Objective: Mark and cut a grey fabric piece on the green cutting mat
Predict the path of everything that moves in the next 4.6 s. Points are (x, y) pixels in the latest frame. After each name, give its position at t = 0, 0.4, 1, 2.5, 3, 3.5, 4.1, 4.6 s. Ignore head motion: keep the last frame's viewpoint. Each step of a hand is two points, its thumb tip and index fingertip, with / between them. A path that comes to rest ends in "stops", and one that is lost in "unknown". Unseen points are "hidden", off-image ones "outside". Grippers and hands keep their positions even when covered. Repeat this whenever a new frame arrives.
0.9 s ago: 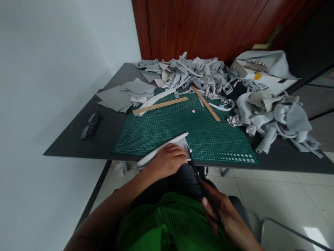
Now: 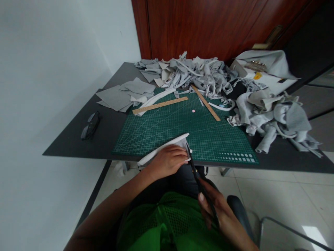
black scissors: (197, 174) (196, 175) (197, 175) (196, 174) (198, 177) (199, 183) (196, 174) (194, 172)
left hand: (187, 161)/(189, 161) (191, 167)/(189, 161) (186, 158)/(189, 151) (187, 161)/(189, 151) (187, 163)/(189, 154) (179, 154)/(182, 149) (182, 159)/(177, 132) (182, 159)/(177, 132)
right hand: (197, 191)/(194, 178) (198, 192)/(194, 179) (199, 194)/(193, 179) (198, 194)/(195, 179) (200, 197)/(194, 182) (208, 207)/(199, 192) (200, 193)/(193, 180) unknown

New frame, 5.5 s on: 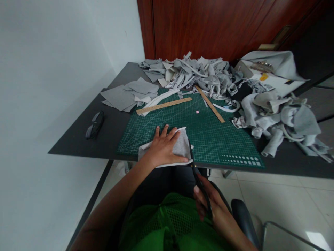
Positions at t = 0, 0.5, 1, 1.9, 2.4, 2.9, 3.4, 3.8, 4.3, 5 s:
black scissors: (195, 170) (194, 170) (194, 170) (195, 170) (194, 171) (200, 184) (197, 174) stops
grey fabric piece with curled edges: (168, 149) (167, 149) (167, 149) (167, 148) (167, 148) (170, 158) stops
left hand: (187, 161)/(181, 133) (187, 161)/(181, 133) (187, 162)/(180, 133) (187, 162)/(180, 132) (187, 162)/(180, 132) (193, 171)/(181, 144) (183, 151)/(183, 136) (183, 153)/(183, 135) stops
right hand: (194, 185)/(193, 174) (194, 186)/(193, 174) (194, 186)/(193, 173) (194, 187)/(193, 174) (194, 188)/(192, 175) (206, 209)/(198, 194) (199, 193)/(194, 181) (197, 187)/(195, 176) (196, 191)/(195, 177) (196, 193)/(197, 178)

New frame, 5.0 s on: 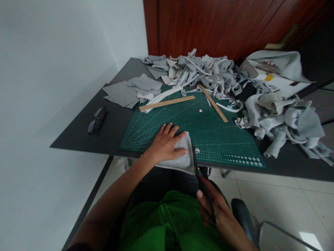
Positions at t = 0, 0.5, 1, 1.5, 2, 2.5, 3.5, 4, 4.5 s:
black scissors: (197, 171) (197, 171) (197, 171) (198, 171) (196, 165) (195, 164) (194, 163) (195, 163) (194, 161)
right hand: (198, 191)/(198, 176) (198, 191)/(197, 176) (197, 190)/(195, 175) (201, 187)/(196, 176) (196, 176)/(193, 168) (194, 177)/(192, 168) (193, 178)/(192, 167) (194, 177)/(192, 168) (194, 171)/(192, 167)

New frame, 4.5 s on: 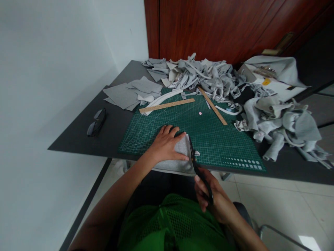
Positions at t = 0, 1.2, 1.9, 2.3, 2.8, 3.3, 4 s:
black scissors: (195, 164) (195, 161) (195, 161) (194, 161) (196, 162) (221, 162) (199, 155)
left hand: (187, 161)/(186, 134) (187, 161)/(185, 133) (187, 161)/(185, 133) (187, 161)/(185, 134) (187, 161)/(185, 134) (187, 160)/(185, 133) (187, 158)/(185, 141)
right hand: (195, 175)/(192, 170) (197, 174)/(194, 166) (197, 174)/(194, 165) (195, 175)/(194, 165) (198, 175)/(196, 166) (222, 178)/(221, 168) (207, 163)/(200, 158)

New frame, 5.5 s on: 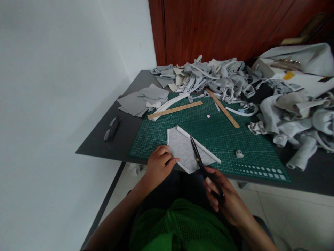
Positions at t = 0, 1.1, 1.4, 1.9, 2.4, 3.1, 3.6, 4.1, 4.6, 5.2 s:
black scissors: (200, 162) (200, 164) (201, 162) (199, 161) (208, 167) (204, 176) (206, 177) (215, 177) (213, 191) (216, 194)
grey fabric piece with curled edges: (188, 150) (189, 151) (190, 150) (187, 150) (188, 149) (181, 155) (180, 154) stops
left hand: (177, 157)/(173, 162) (172, 169)/(182, 173) (172, 173)/(177, 172) (187, 163)/(177, 165) (182, 158)/(179, 155) (187, 154)/(181, 156) (195, 146)/(190, 144) (198, 151)/(195, 150) (200, 152)/(198, 153) (199, 154)/(203, 150)
right hand: (206, 176)/(204, 170) (200, 176)/(201, 169) (200, 176)/(202, 168) (202, 176)/(202, 169) (215, 182)/(211, 175) (212, 195)/(208, 185) (212, 196)/(209, 187) (223, 197)/(219, 186) (222, 220)/(218, 207) (230, 228)/(222, 211)

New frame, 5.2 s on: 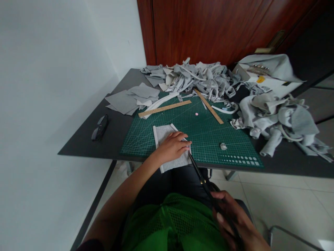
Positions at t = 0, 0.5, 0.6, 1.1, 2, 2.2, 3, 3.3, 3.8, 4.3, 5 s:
black scissors: (204, 183) (206, 181) (206, 181) (210, 184) (217, 189) (219, 192) (216, 188) (216, 187) (217, 187) (216, 184) (213, 181)
left hand: (188, 149)/(192, 145) (189, 150)/(189, 150) (189, 151)/(188, 154) (190, 158)/(194, 155) (193, 160)/(197, 158) (192, 158)/(198, 157) (193, 159)/(198, 156) (193, 159)/(198, 156) (193, 160)/(198, 156) (193, 160)/(198, 156) (193, 160)/(195, 155)
right hand: (215, 209)/(209, 198) (215, 203)/(211, 195) (216, 202)/(212, 195) (224, 206)/(217, 196) (234, 214)/(225, 205) (236, 216)/(227, 207) (227, 212)/(220, 203) (231, 213)/(223, 201) (234, 211)/(223, 198) (231, 207)/(224, 199) (227, 202)/(222, 195)

